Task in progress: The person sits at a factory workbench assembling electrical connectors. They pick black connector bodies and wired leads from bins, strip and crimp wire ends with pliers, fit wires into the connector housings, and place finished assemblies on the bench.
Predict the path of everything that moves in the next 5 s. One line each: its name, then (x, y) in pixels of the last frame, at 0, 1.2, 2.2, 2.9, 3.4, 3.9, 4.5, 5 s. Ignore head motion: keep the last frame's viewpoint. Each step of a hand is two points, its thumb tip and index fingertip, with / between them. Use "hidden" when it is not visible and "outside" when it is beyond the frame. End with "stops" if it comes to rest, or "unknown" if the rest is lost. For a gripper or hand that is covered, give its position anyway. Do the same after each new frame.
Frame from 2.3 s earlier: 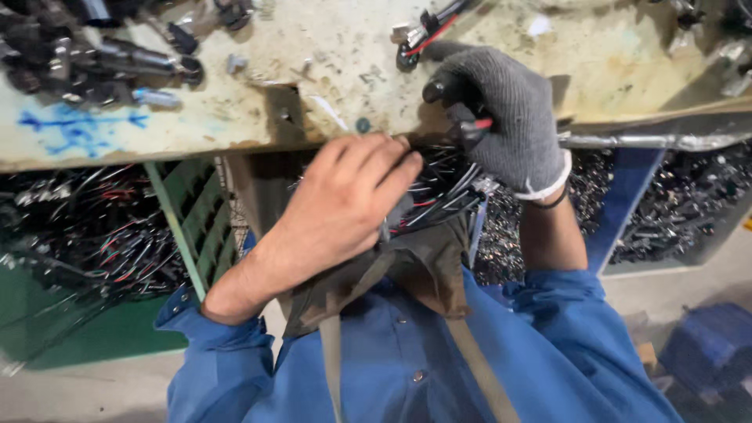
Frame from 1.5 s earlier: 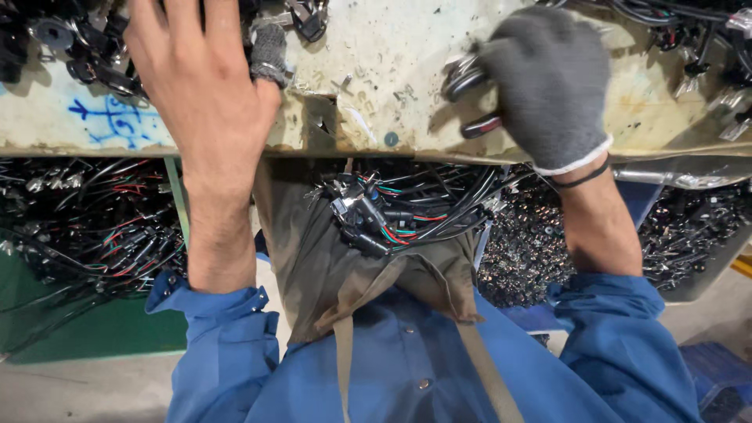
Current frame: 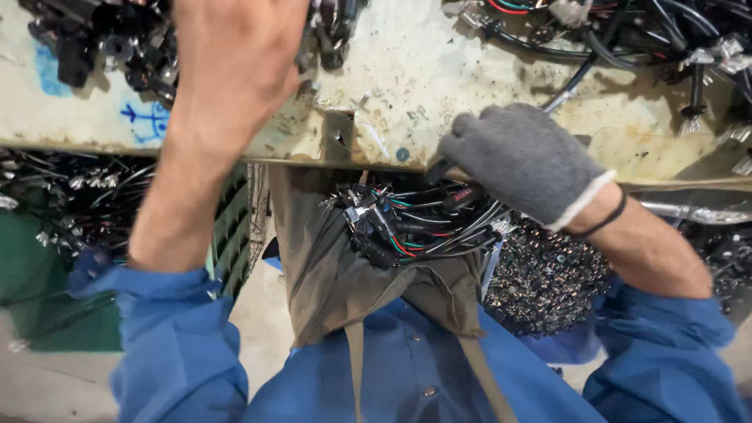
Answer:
black-handled pliers with red spring: (452, 182) (459, 296) (624, 160) (498, 19) (482, 170) (662, 283) (631, 321) (578, 180)
black wired lead: (571, 85) (519, 143) (503, 145) hidden hidden hidden hidden hidden
black ignition switch body: hidden hidden hidden outside (375, 201) (388, 218) (393, 240) (419, 235)
black wired lead: hidden hidden hidden hidden (605, 80) (534, 117) (448, 105) (462, 114)
left hand: (266, 38)/(284, 10) (426, 247)/(431, 221) (429, 238)/(420, 219) (355, 39)/outside (370, 194)/(391, 198) (410, 226)/(400, 207) (416, 227)/(420, 232) (434, 253)/(436, 225)
right hand: (456, 178)/(458, 160) (435, 265)/(439, 242) (569, 166)/(560, 169) (524, 18)/outside (480, 181)/(465, 162) (466, 194)/(466, 174) (543, 309)/(565, 269) (543, 197)/(526, 196)

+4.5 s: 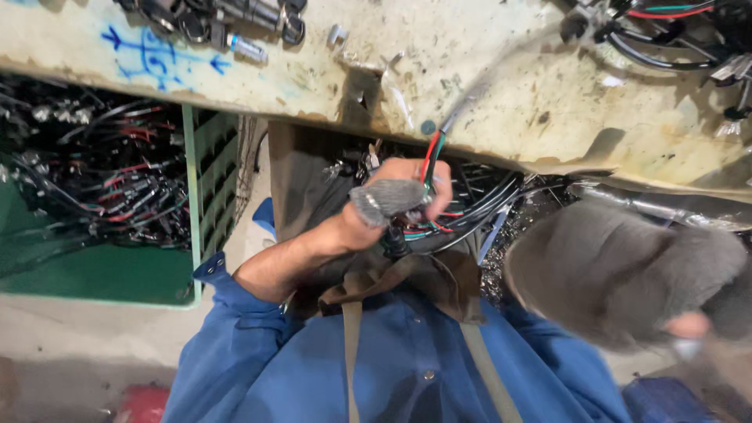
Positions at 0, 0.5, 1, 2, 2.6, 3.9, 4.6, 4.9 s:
black-handled pliers with red spring: (693, 347) (623, 179) (512, 12) (579, 278) (603, 352) hidden (523, 113) (568, 157)
black ignition switch body: (405, 217) (437, 216) hidden hidden hidden hidden hidden hidden
black wired lead: (488, 76) (506, 89) hidden hidden hidden hidden hidden hidden
black ignition switch body: hidden hidden hidden (404, 206) (419, 203) hidden hidden hidden
black wired lead: hidden hidden hidden (555, 90) (538, 120) (573, 211) hidden hidden
black wired lead: hidden hidden hidden hidden hidden hidden (667, 35) (644, 61)
left hand: (433, 207)/(434, 212) (452, 237)/(456, 207) (288, 90)/(308, 35) (422, 180)/(415, 196) (440, 227)/(435, 206) (427, 288)/(463, 262) unknown
right hand: (589, 319)/(622, 280) (582, 192)/(559, 188) outside (545, 245)/(536, 220) (487, 272)/(497, 249) unknown

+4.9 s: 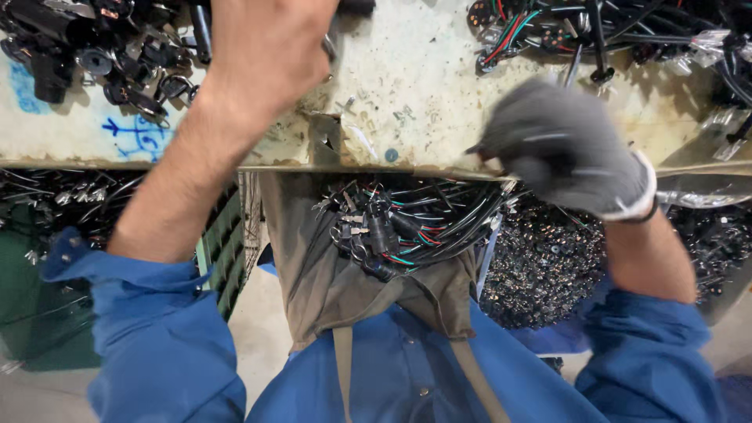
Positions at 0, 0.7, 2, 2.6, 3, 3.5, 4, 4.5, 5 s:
black-handled pliers with red spring: (529, 162) (541, 286) (554, 181) (468, 114) (478, 132) (492, 160) (543, 199) (537, 180) (530, 160)
black ignition switch body: hidden (405, 222) (417, 243) hidden hidden hidden hidden hidden hidden
black wired lead: (573, 67) (483, 108) (448, 118) hidden hidden hidden hidden hidden hidden
black ignition switch body: hidden hidden hidden (281, 40) (271, 75) (365, 220) (397, 220) (402, 218) (413, 240)
black wired lead: hidden hidden hidden hidden hidden (505, 63) (495, 89) (492, 132) (465, 128)
right hand: (512, 167)/(495, 144) (554, 248)/(550, 239) (517, 209)/(511, 207) (496, 94)/(494, 88) (526, 160)/(513, 135) (475, 164)/(462, 149) (441, 186)/(440, 177) (465, 285)/(462, 267) (492, 201)/(483, 209)

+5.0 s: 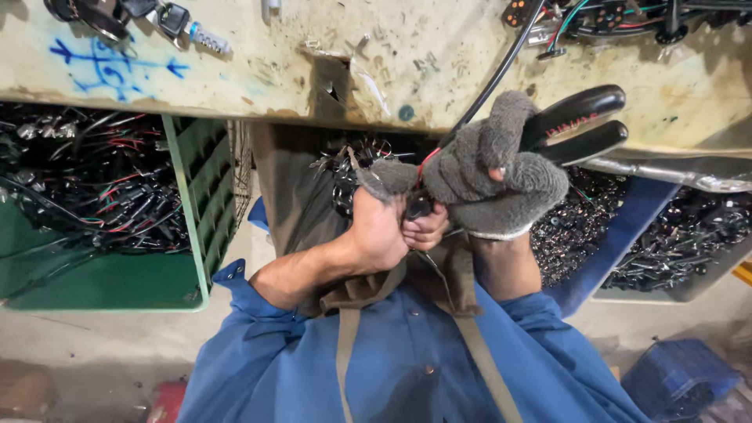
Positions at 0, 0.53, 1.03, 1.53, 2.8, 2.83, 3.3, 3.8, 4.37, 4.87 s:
black-handled pliers with red spring: (570, 129) (662, 153) (566, 39) (439, 148) (582, 332) (637, 356) (659, 170) (684, 166) (534, 141) (540, 139)
black ignition switch body: (417, 206) (404, 183) hidden hidden hidden hidden hidden hidden hidden hidden
black ignition switch body: hidden hidden hidden outside (442, 202) (440, 195) (432, 229) (405, 184) hidden hidden
black wired lead: hidden hidden hidden (580, 85) (530, 118) (521, 114) (511, 112) (457, 143) hidden hidden
black wired lead: hidden hidden hidden hidden hidden hidden hidden hidden (614, 33) (638, 34)
left hand: (417, 170)/(434, 207) (415, 180)/(418, 179) (379, 223)/(423, 205) outside (434, 213)/(435, 180) (438, 207)/(440, 178) (451, 219)/(462, 210) (450, 208)/(439, 185) (347, 258)/(405, 247) outside
right hand: (518, 174)/(504, 180) (566, 152)/(569, 120) (527, 25)/outside (459, 123)/(467, 103) (559, 288)/(574, 263) (583, 283)/(599, 256) (549, 207)/(545, 196) (605, 151)/(602, 151) (533, 141)/(522, 126) (540, 115)/(532, 96)

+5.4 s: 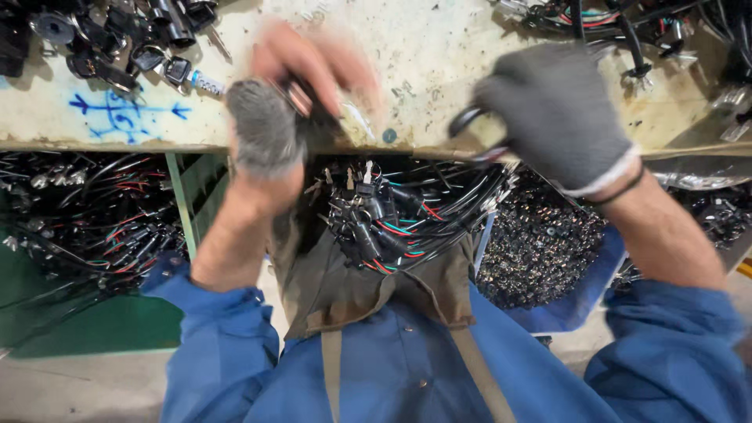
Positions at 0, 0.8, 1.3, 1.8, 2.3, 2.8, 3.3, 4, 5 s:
black-handled pliers with red spring: (482, 133) (507, 229) (433, 282) (623, 153) (550, 154) (621, 15) (521, 77) (411, 145) (675, 175)
black ignition switch body: (301, 100) (386, 210) (396, 228) (386, 266) (399, 243) (378, 253) (357, 263) hidden hidden
black wired lead: (539, 74) (458, 108) (476, 103) (415, 160) (421, 118) (448, 225) (450, 218) hidden hidden
black ignition switch body: hidden hidden hidden hidden hidden outside outside (333, 171) (356, 208)
left hand: (300, 93)/(324, 110) (404, 215)/(396, 200) (415, 232)/(407, 206) (396, 306)/(395, 268) (409, 222)/(435, 218) (365, 243)/(407, 209) (223, 46)/outside (347, 192)/(337, 167) (376, 206)/(365, 196)
right hand: (476, 135)/(480, 105) (439, 221)/(453, 213) (426, 243)/(417, 225) (667, 166)/(652, 142) (484, 183)/(471, 173) (564, 1)/outside unknown

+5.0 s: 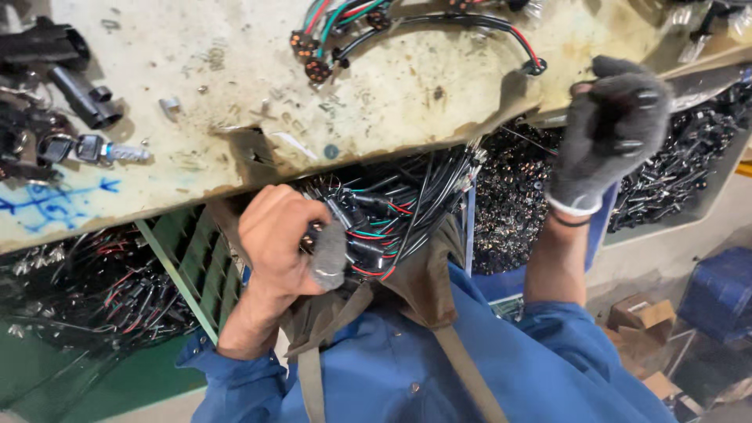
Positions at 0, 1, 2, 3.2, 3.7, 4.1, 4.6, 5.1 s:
black-handled pliers with red spring: (629, 120) hidden (398, 222) (340, 131) (371, 160) (410, 186) (483, 236) (458, 334)
black ignition switch body: (313, 235) (288, 220) (365, 234) (386, 226) (386, 226) (386, 226) hidden hidden
black wired lead: hidden hidden (422, 89) (436, 204) (436, 204) (436, 204) hidden hidden
black ignition switch body: hidden hidden hidden hidden hidden hidden (348, 213) (365, 259)
black wired lead: hidden hidden hidden (353, 9) (501, 42) (482, 87) (440, 107) (438, 132)
left hand: (335, 226)/(320, 221) (315, 207)/(303, 206) (378, 232)/(351, 208) unknown
right hand: (585, 72)/(610, 81) (553, 58)/outside (405, 245)/(401, 212) (346, 99)/(332, 82) (377, 156)/(374, 127) (516, 46)/(509, 24) (400, 218)/(390, 204) (389, 266)/(380, 256)

